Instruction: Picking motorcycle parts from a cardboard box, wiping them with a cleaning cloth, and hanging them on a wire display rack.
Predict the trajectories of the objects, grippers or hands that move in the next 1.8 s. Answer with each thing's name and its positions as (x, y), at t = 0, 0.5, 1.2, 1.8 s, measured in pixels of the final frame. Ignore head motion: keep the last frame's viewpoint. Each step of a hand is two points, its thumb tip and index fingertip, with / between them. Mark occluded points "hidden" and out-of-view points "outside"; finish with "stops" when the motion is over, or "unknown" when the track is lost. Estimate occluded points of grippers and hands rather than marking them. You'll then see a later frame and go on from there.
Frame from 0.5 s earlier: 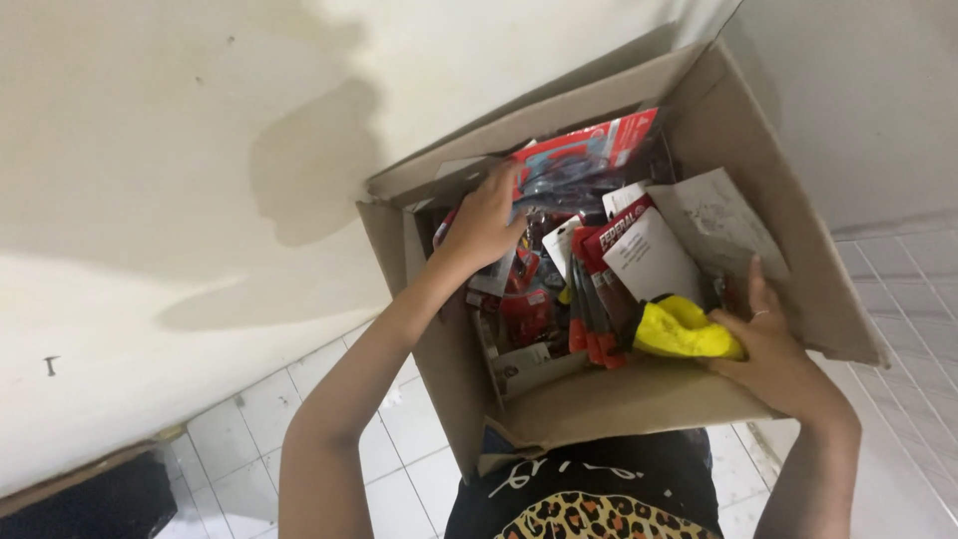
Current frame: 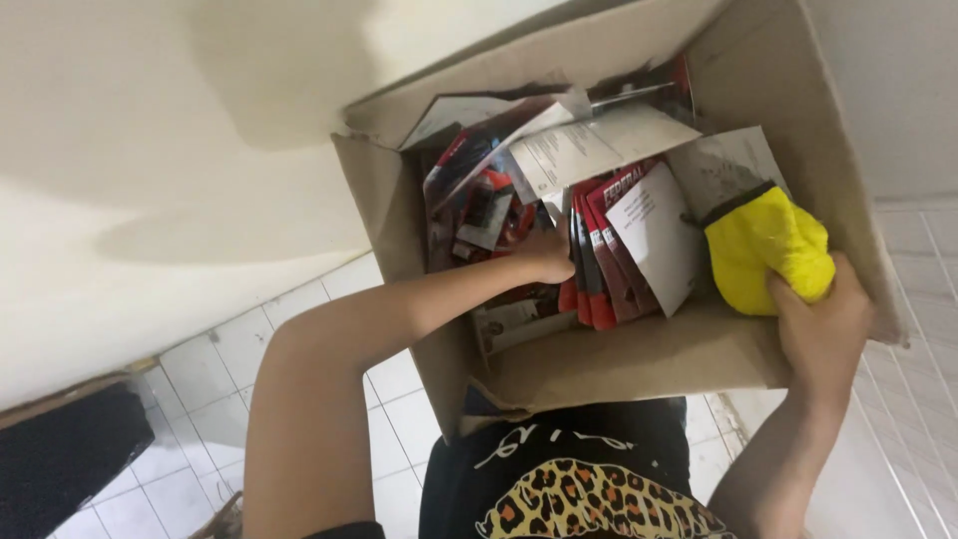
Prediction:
yellow cleaning cloth: (766, 250) (787, 244) (786, 267) (684, 270)
stack of red and white Federal parts packages: (629, 244) (632, 243) (699, 251) (724, 212)
left hand: (574, 265)/(559, 210) (605, 240)/(595, 265) (669, 325)/(714, 256) (603, 317)/(595, 318)
right hand: (773, 277)/(803, 263) (786, 262)/(819, 241) (770, 286)/(787, 258) (703, 273)/(725, 262)

